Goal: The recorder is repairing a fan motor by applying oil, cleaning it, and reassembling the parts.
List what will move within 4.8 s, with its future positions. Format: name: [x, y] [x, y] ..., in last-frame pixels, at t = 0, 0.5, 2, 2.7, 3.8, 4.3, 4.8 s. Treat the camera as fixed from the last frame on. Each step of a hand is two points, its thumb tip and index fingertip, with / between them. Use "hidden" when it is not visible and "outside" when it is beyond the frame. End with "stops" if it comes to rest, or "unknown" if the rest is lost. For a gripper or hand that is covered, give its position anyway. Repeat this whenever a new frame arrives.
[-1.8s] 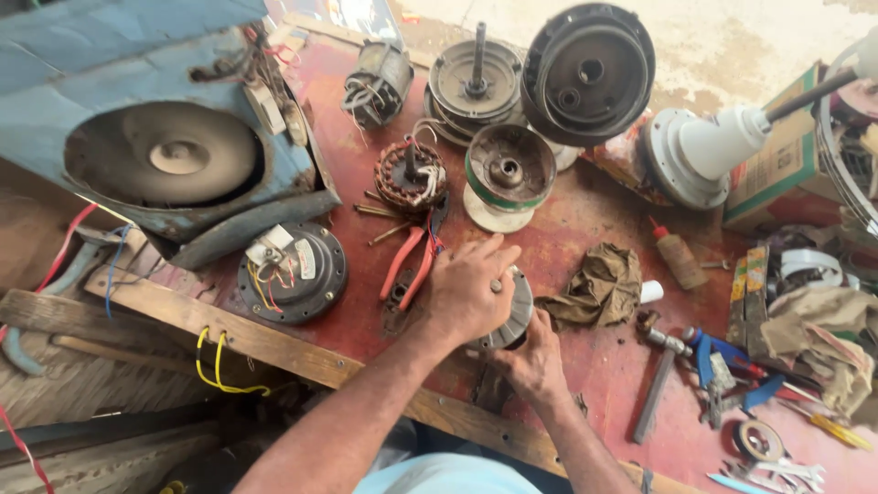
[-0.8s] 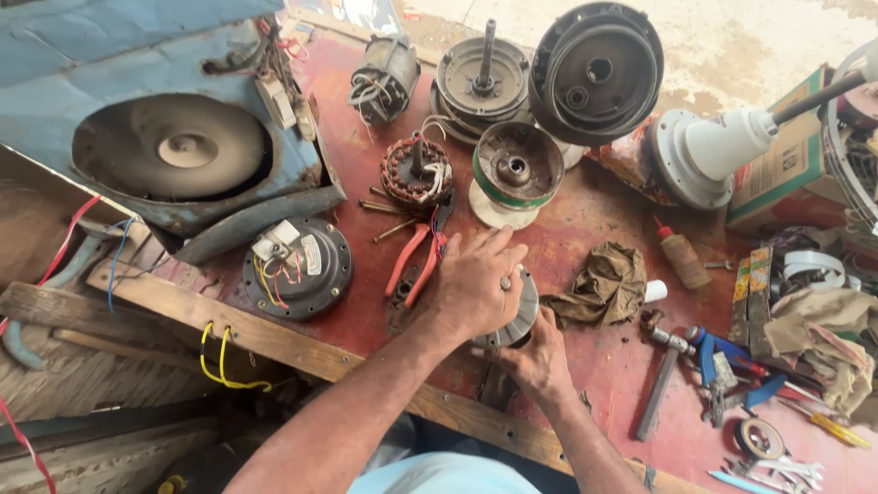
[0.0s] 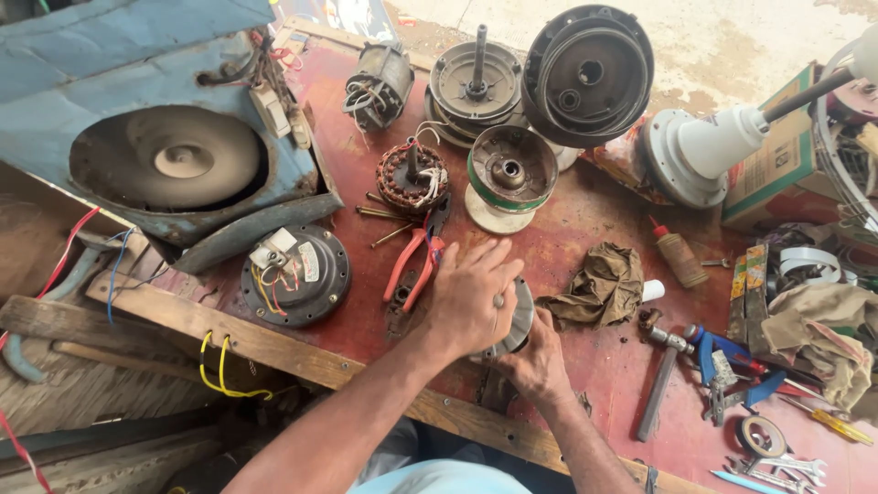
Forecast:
grey fan motor with copper windings: [501, 321] [496, 315] [495, 321] [492, 314] [512, 307] stops
left hand: [509, 284]/[517, 260] [505, 280]/[511, 255] [505, 286]/[515, 258] [503, 278]/[500, 250] [535, 289]/[524, 235] [529, 272]/[527, 247] [528, 269]/[529, 243]
right hand: [477, 356]/[501, 307] [471, 355]/[494, 307] [474, 356]/[492, 310] [472, 356]/[503, 292] [491, 340]/[513, 294] [479, 345]/[513, 294] [482, 342]/[517, 295]

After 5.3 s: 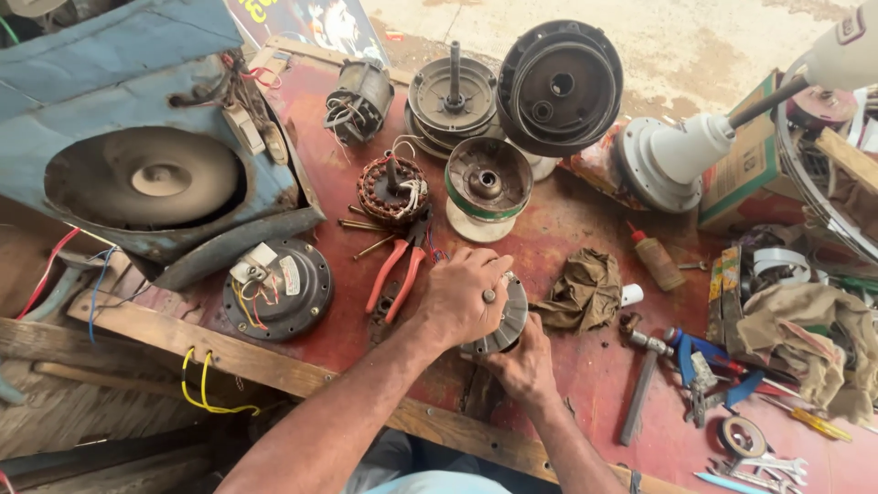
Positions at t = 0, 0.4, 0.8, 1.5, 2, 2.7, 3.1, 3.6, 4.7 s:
grey fan motor with copper windings: [494, 320] [496, 324] [494, 321] [491, 320] [487, 320] [487, 308] [515, 302] [533, 285] [513, 321]
left hand: [503, 282]/[509, 261] [504, 288]/[513, 266] [500, 286]/[511, 265] [495, 288]/[510, 263] [488, 290]/[499, 265] [487, 270]/[499, 250] [496, 244]/[519, 231] [493, 223]/[531, 200] [493, 242]/[544, 232]
right hand: [469, 356]/[497, 310] [472, 358]/[490, 316] [469, 356]/[489, 312] [467, 359]/[488, 313] [466, 361]/[488, 313] [494, 352]/[505, 293] [582, 336]/[553, 259] [544, 337]/[599, 245] [480, 386]/[584, 251]

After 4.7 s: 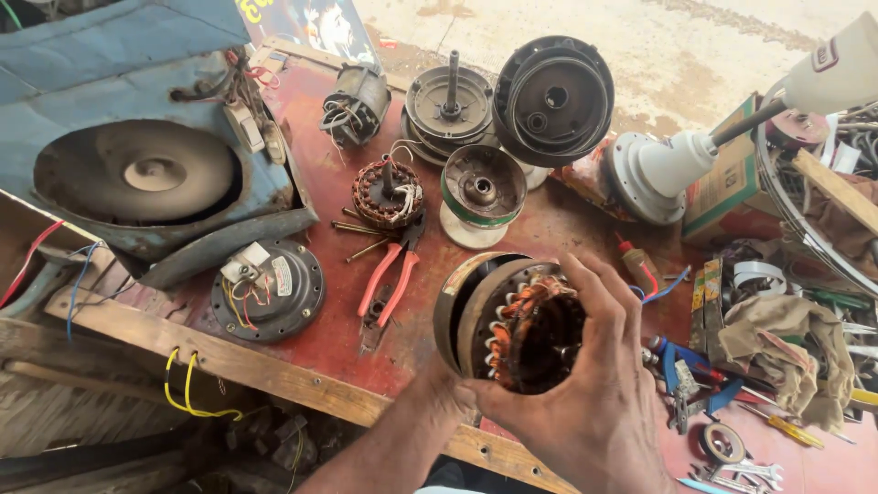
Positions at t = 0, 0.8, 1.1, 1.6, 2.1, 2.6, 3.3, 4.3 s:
grey fan motor with copper windings: [510, 322] [481, 296] [506, 309] [616, 305] [588, 330] [514, 320] [493, 329] [507, 327]
left hand: [492, 245]/[541, 238] [455, 249]/[515, 240] [476, 248]/[535, 239] [571, 317]/[564, 255] [503, 291]/[519, 279] [481, 303]/[492, 303] [467, 296]/[473, 292] [479, 282]/[483, 283]
right hand: [478, 386]/[583, 255] [482, 385]/[595, 269] [490, 396]/[588, 244] [694, 336]/[630, 271] [632, 348]/[623, 282] [493, 364]/[530, 266] [541, 300]/[526, 287] [549, 296]/[524, 282]

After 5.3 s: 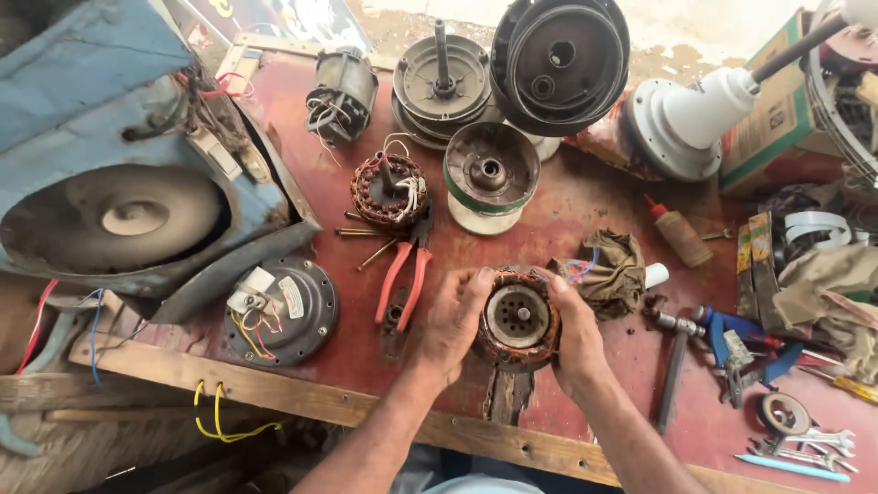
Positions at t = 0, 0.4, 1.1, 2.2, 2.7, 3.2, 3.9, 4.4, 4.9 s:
grey fan motor with copper windings: [517, 318] [515, 328] [520, 330] [516, 333] [514, 335] [507, 334] [509, 325] [507, 334] [502, 339]
left hand: [487, 273]/[486, 272] [483, 283]/[482, 285] [491, 280]/[482, 284] [489, 294]/[480, 292] [484, 287]/[479, 285] [481, 290]/[476, 288] [479, 292]/[477, 290] stops
right hand: [558, 277]/[521, 271] [555, 285]/[523, 277] [559, 291]/[523, 285] [554, 295]/[519, 286] [553, 298]/[516, 290] [546, 295]/[512, 288] [549, 294]/[512, 289] [546, 300]/[510, 291] [542, 301]/[506, 293]

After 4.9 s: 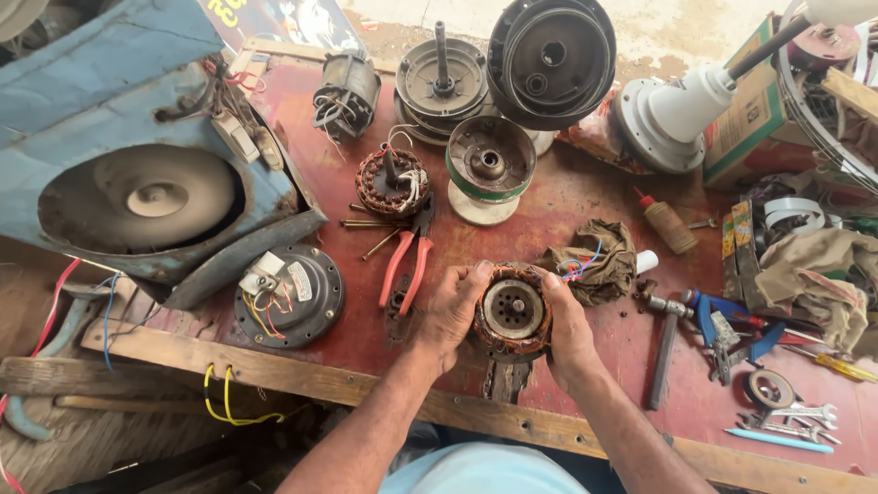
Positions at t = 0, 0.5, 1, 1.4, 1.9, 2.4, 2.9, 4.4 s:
grey fan motor with copper windings: [512, 312] [512, 302] [514, 302] [507, 301] [512, 293] [538, 269] [532, 272] [593, 281]
left hand: [485, 265]/[484, 272] [486, 262]/[485, 270] [487, 262]/[486, 271] [473, 250]/[472, 260] [490, 240]/[493, 254] [463, 205]/[522, 209] [455, 217]/[502, 217] [601, 306]/[563, 249]
right hand: [550, 273]/[514, 269] [551, 272]/[517, 268] [553, 272]/[520, 266] [548, 267]/[517, 267] [568, 249]/[522, 252] [597, 282]/[574, 269] [611, 280]/[577, 279] [671, 276]/[605, 253]

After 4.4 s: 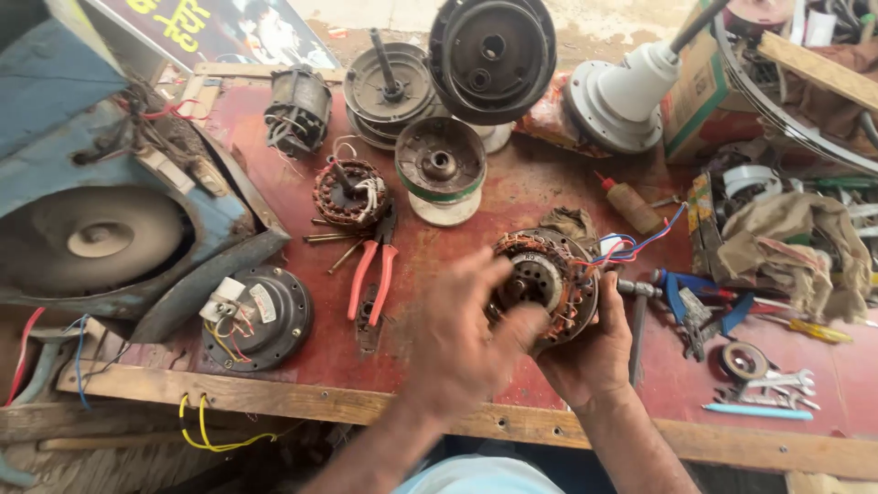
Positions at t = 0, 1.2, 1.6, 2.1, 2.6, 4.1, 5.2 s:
grey fan motor with copper windings: [543, 285] [457, 262] [437, 260] [433, 267] [423, 260] [481, 136] [482, 186]
green-banded metal motor cover: [440, 161] [440, 161] [440, 161] [454, 166] [542, 162] [580, 175] [580, 175]
left hand: [536, 319]/[499, 261] [370, 247]/[427, 223] [360, 249]/[414, 224] [361, 251]/[409, 232] [356, 244]/[402, 225] [404, 97]/[429, 97] [416, 144]/[458, 154]
right hand: [617, 274]/[553, 255] [499, 337]/[505, 278] [493, 319]/[499, 270] [481, 169]/[490, 174] [577, 171]/[569, 177] [523, 101]/[502, 94] [527, 154]/[500, 158]

